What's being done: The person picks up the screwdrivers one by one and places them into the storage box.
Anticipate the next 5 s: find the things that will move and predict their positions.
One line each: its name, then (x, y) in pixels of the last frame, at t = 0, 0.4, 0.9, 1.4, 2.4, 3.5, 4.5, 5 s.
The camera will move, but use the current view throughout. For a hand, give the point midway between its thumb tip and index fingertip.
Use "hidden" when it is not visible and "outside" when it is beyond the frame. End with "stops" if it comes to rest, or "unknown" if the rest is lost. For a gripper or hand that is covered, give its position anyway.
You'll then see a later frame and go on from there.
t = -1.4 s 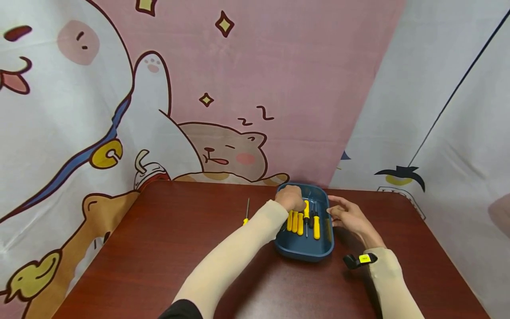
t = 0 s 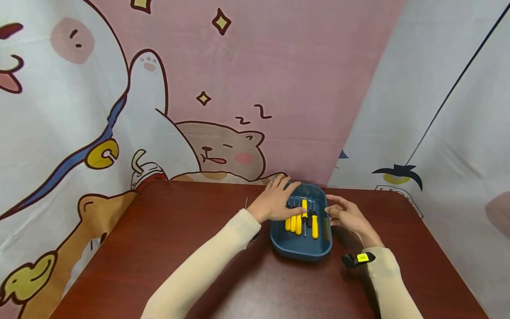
yellow-handled screwdriver: (244, 223) (244, 223) (244, 223) (244, 223) (245, 226) (246, 225) (257, 216) (265, 212)
left hand: (309, 197) (298, 191) (280, 190) (262, 196) (253, 221) (252, 218) (263, 205) (272, 201)

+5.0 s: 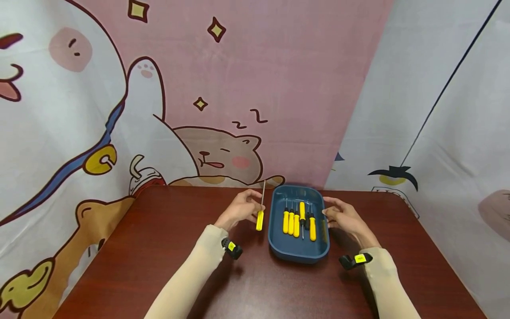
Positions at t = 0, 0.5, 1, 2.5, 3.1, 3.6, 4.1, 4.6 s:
yellow-handled screwdriver: (261, 214) (270, 213) (277, 211) hidden hidden hidden hidden hidden
left hand: (269, 204) (278, 202) (286, 203) (299, 210) stops

